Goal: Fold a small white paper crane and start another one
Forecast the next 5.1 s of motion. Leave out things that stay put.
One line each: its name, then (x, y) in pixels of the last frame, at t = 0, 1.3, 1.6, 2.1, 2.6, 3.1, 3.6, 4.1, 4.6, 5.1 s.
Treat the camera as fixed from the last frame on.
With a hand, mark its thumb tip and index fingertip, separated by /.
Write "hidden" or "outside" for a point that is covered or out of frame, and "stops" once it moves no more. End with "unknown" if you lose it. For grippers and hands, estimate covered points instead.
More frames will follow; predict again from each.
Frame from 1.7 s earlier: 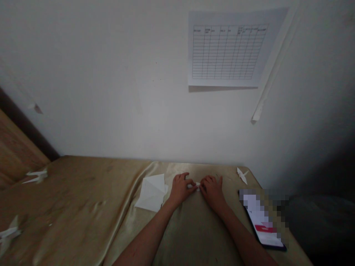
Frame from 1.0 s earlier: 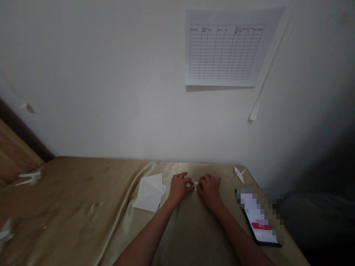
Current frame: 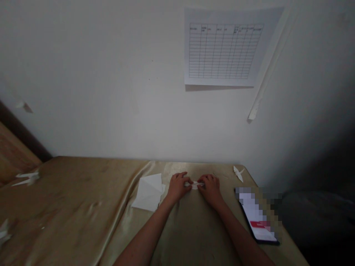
right hand: (200, 186)/(199, 182) (197, 185)/(196, 184) (197, 184)/(197, 184) (199, 184)/(198, 183) (201, 186)/(198, 182) (199, 183)/(198, 182) (199, 184)/(199, 184) (200, 186)/(198, 187) (199, 188)/(196, 188) (197, 189)/(197, 191)

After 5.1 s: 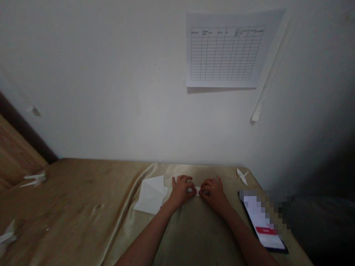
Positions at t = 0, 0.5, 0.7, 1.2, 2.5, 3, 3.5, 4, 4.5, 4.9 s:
right hand: (200, 192)/(200, 194) (201, 191)/(199, 188) (201, 194)/(199, 191) (201, 194)/(199, 194) (200, 191)/(201, 191) (200, 191)/(199, 186) stops

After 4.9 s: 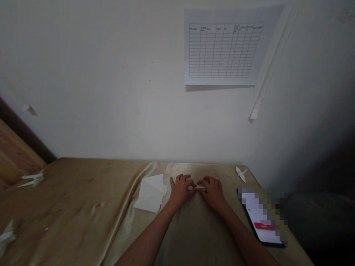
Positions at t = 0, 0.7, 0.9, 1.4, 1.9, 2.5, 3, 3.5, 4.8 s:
right hand: (199, 189)/(198, 184) (204, 191)/(198, 184) (206, 192)/(199, 184) (206, 191)/(199, 184) (204, 190)/(201, 185) (203, 190)/(200, 189) (200, 192)/(198, 185) (203, 191)/(197, 188) (198, 191)/(196, 189)

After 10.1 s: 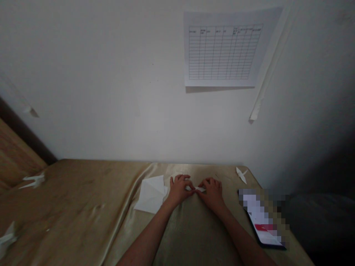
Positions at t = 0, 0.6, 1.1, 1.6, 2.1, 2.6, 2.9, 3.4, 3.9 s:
small white folded paper: (198, 189) (197, 190) (198, 190) (197, 190) (196, 188) (197, 179) stops
left hand: (195, 191)/(193, 189) (190, 193)/(193, 189) (189, 194)/(194, 189) (191, 192)/(194, 188) (193, 188)/(195, 187) (194, 184)/(194, 183) (195, 184)/(197, 181) (197, 185)/(198, 182) (198, 186)/(199, 184)
right hand: (197, 190)/(200, 187) (201, 192)/(199, 186) (204, 192)/(199, 185) (200, 192)/(196, 188) (198, 189)/(196, 189) (204, 183)/(204, 183) (202, 184)/(200, 183) stops

